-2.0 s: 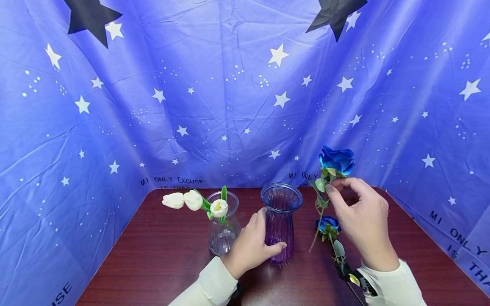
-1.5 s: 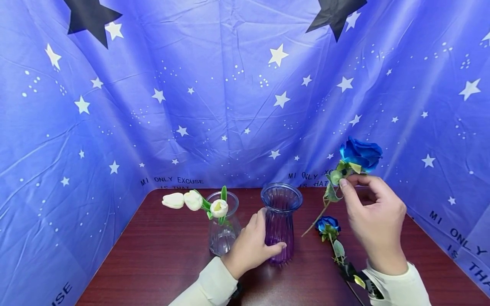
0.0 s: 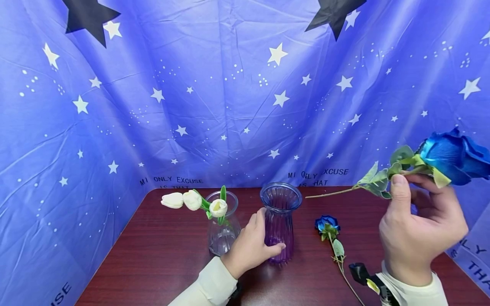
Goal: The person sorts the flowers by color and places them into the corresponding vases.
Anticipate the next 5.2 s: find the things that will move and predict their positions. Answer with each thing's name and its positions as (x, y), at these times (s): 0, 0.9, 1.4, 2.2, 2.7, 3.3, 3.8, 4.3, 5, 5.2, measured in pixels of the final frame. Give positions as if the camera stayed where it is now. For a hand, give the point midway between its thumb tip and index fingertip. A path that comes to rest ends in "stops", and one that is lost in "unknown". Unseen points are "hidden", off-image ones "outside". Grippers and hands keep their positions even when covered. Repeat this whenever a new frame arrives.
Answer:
blue rose: (452, 158) (451, 164) (415, 163) (366, 163) (347, 165) (332, 168) (316, 173) (304, 178) (291, 184) (288, 184)
right hand: (410, 175) (407, 177) (382, 178) (347, 184) (333, 187) (323, 189) (314, 195) (308, 203) (300, 208) (297, 205)

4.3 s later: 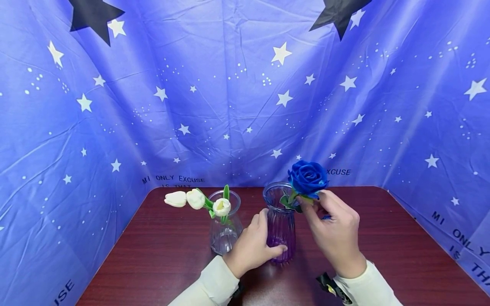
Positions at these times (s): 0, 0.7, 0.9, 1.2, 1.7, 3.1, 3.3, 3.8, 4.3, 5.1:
blue rose: (308, 178) (295, 184) (291, 184) (287, 185) (279, 186) (274, 186) stops
right hand: (311, 203) (303, 208) (300, 205) (297, 205) (295, 207) (295, 207) (302, 204) (316, 198) (319, 200) (322, 207)

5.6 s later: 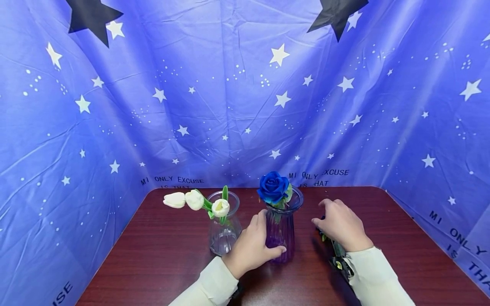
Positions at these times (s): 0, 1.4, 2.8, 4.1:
blue rose: hidden (324, 222) (329, 206) (334, 186)
right hand: (324, 216) (334, 223) (334, 208) (341, 184)

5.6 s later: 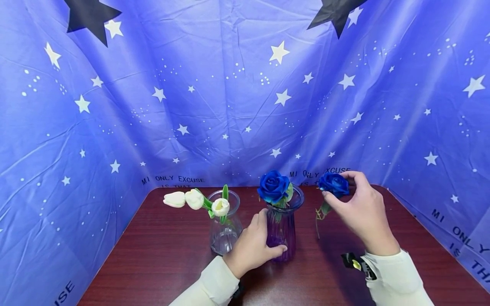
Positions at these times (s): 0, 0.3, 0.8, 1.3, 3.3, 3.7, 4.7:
blue rose: (334, 185) (338, 182) (356, 175) (374, 173) (424, 182) (408, 179) (364, 176)
right hand: (340, 184) (345, 181) (364, 174) (385, 171) (437, 182) (420, 180) (376, 178)

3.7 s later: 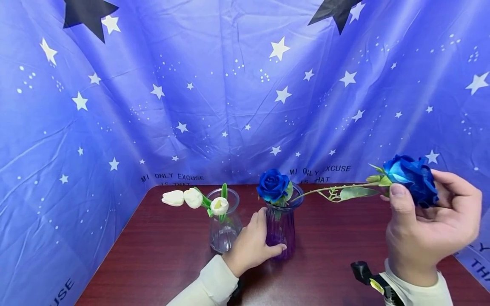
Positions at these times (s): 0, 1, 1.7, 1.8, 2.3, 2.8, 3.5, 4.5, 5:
blue rose: (410, 179) (365, 176) (348, 178) (347, 178) (338, 180) (325, 183) (313, 187) (305, 191) (305, 192)
right hand: (422, 180) (377, 177) (357, 177) (356, 177) (344, 180) (330, 184) (319, 188) (313, 193) (312, 195)

